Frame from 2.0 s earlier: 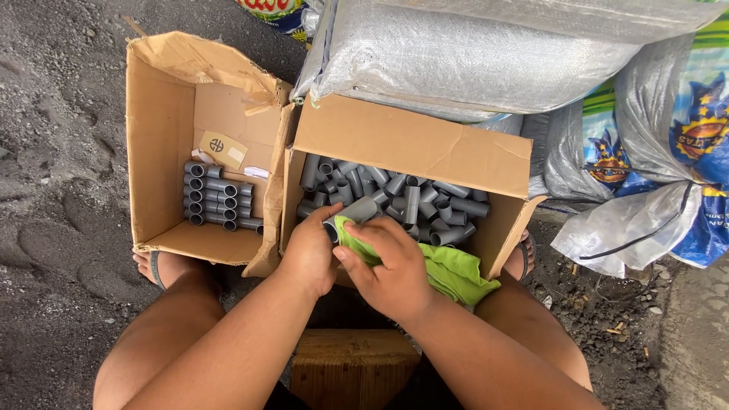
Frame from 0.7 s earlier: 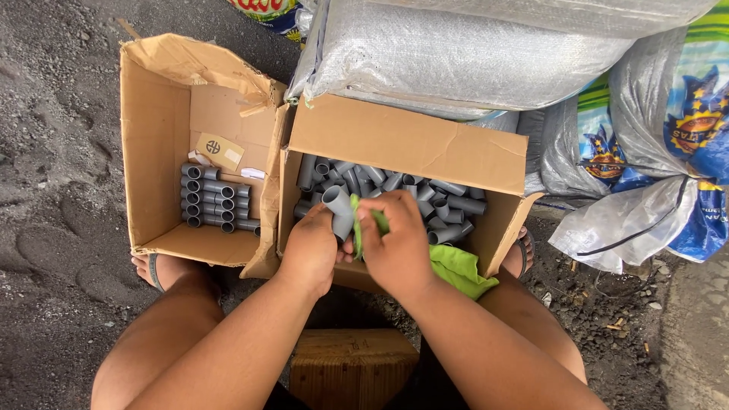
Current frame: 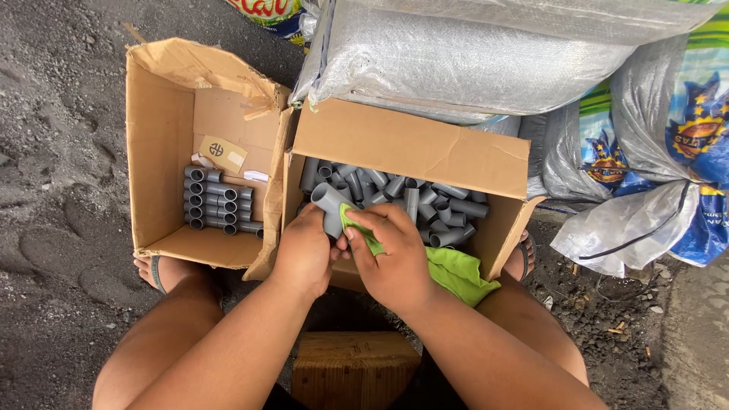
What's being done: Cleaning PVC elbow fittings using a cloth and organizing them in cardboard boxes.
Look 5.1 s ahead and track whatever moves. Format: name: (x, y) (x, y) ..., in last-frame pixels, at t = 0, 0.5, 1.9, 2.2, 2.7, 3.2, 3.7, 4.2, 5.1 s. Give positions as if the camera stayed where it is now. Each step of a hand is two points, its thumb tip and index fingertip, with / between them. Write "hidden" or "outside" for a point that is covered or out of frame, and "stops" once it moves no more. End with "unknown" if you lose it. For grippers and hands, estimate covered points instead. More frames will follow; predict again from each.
green cloth: (456, 273) (457, 272) (382, 249) (456, 269) (459, 272) (462, 275) (460, 276) (450, 272) (366, 242)
gray PVC tee fitting: (331, 208) (338, 208) (343, 210) (340, 209) (338, 207) (340, 209) (341, 208) (343, 216) (289, 207)
left hand: (323, 208)/(346, 211) (328, 207)/(347, 211) (332, 203)/(349, 211) (329, 202)/(348, 209) (327, 203)/(346, 204) (327, 200)/(350, 207) (320, 190)/(350, 220) (332, 196)/(354, 228) (281, 211)/(289, 186)
right hand: (352, 225)/(348, 212) (370, 212)/(362, 197) (371, 211)/(372, 200) (368, 206)/(361, 198) (369, 209)/(362, 194) (367, 217)/(359, 198) (362, 224)/(353, 207) (359, 219)/(352, 211) (365, 203)/(374, 179)

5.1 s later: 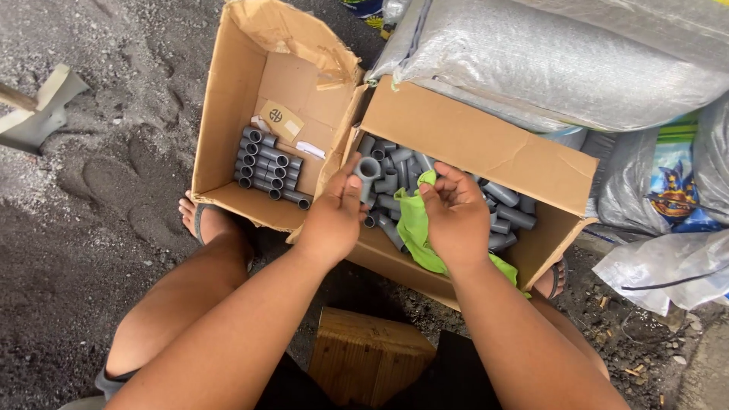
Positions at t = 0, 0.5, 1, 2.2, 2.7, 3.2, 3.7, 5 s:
green cloth: (418, 228) (409, 233) (412, 233) (397, 223) (397, 222) (402, 222) (438, 233) (413, 225)
gray PVC tee fitting: (367, 177) (239, 163) (241, 166) hidden hidden (263, 191) (263, 191) hidden
left hand: (350, 180)/(357, 160) (256, 173)/(228, 156) (257, 176)/(235, 164) (259, 190)/(265, 191) (256, 191)/(270, 186) (256, 135)/(254, 132) (382, 222)/(385, 211) (269, 197)/(250, 186)
right hand: (425, 190)/(438, 168) (413, 209)/(419, 194) (422, 214)/(426, 200) (406, 220)/(407, 206) (405, 219)/(406, 206) (414, 210)/(414, 196) (464, 200)/(461, 188) (427, 203)/(421, 196)

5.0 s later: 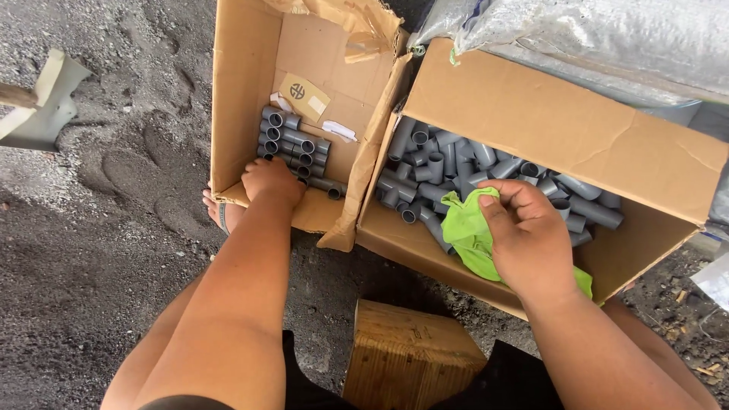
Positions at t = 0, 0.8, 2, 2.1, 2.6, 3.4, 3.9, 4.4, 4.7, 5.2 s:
green cloth: (469, 232) (469, 229) (474, 232) (473, 231) (471, 230) (468, 229) (466, 230) (510, 252) (515, 261) (531, 280)
left hand: (295, 182)/(274, 169) (263, 170)/(259, 163) (264, 176)/(271, 173) (264, 175)/(273, 173) (254, 175)/(261, 176) (262, 175)/(265, 175) (274, 164)/(273, 159) (461, 192)/(450, 199) (418, 219)/(419, 204) (394, 213)/(394, 197)
right hand: (489, 205)/(480, 195) (488, 203)/(478, 192) (496, 205)/(484, 193) (495, 203)/(484, 193) (492, 202)/(481, 192) (487, 204)/(476, 193) (487, 205)/(476, 193) (564, 186)/(551, 160) (565, 206)/(552, 177) (564, 262)/(549, 215)

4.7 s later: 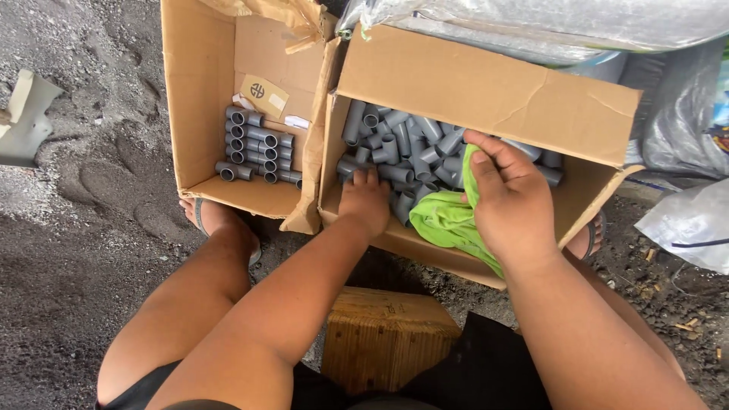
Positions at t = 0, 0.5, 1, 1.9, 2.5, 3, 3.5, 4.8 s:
green cloth: (449, 220) (464, 235) (462, 233) (442, 221) (439, 213) (415, 216) (390, 213) (398, 213)
gray PVC tee fitting: (354, 170) (355, 169) (417, 159) (450, 135) (413, 165) (391, 163) (377, 162) (388, 156)
left hand: (380, 202)/(382, 189) (358, 199)/(359, 185) (411, 177)/(406, 138) (434, 164)/(442, 121) (412, 176)/(427, 136) (396, 176)/(404, 123) (382, 169)/(391, 119) (397, 170)/(393, 112)
right hand: (483, 163)/(470, 138) (489, 214)/(474, 174) (476, 188)/(483, 158) (436, 163)/(434, 152) (455, 144)/(452, 138) (420, 161)/(413, 141) (391, 168)/(386, 153) (402, 155)/(403, 110)

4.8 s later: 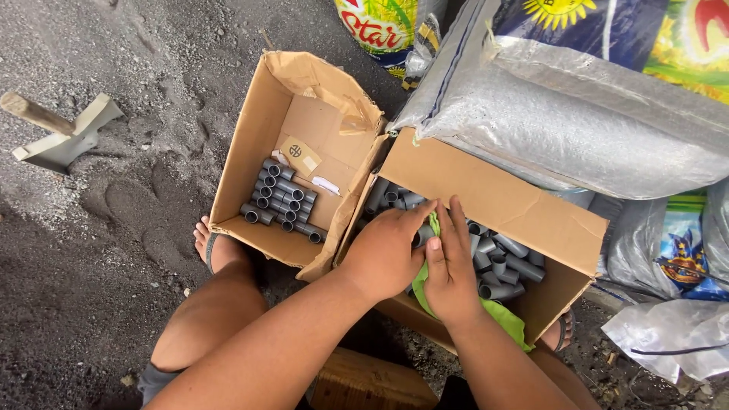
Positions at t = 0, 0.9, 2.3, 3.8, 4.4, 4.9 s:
green cloth: (424, 285) (508, 329) (506, 326) (516, 329) (430, 289) (425, 286)
gray PVC tee fitting: (423, 236) (435, 257) (437, 250) (430, 245) (414, 242) (412, 238)
left hand: (427, 248)/(430, 202) (439, 267)/(453, 220) (436, 262)/(450, 226) (439, 255)/(445, 227) (414, 213)/(412, 223) (429, 217)/(404, 223)
right hand: (435, 238)/(439, 203) (433, 277)/(447, 224) (440, 257)/(456, 221) (441, 261)/(449, 231) (436, 248)/(427, 230) (432, 244)/(421, 229)

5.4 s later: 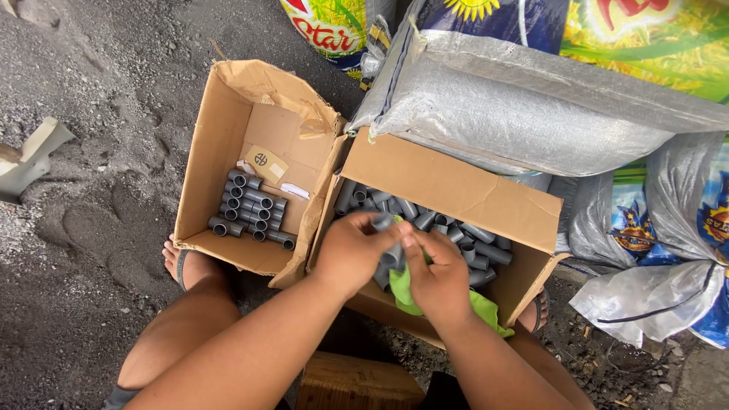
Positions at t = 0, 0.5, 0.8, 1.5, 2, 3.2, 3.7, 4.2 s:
gray PVC tee fitting: (388, 241) (400, 252) (407, 259) (404, 247) (400, 243) (404, 253) (400, 254) (397, 254)
left hand: (404, 225)/(391, 225) (412, 233)/(402, 226) (425, 253)/(417, 239) (414, 243)/(408, 218) (409, 249)/(410, 220) (399, 262)/(408, 237) (394, 260)/(406, 239) (390, 256)/(402, 241)
right hand: (407, 238)/(401, 229) (419, 244)/(410, 237) (426, 244)/(420, 235) (424, 243)/(416, 239) (425, 242)/(416, 233) (428, 239)/(420, 235) (421, 241)/(409, 233) (414, 248)/(404, 242)

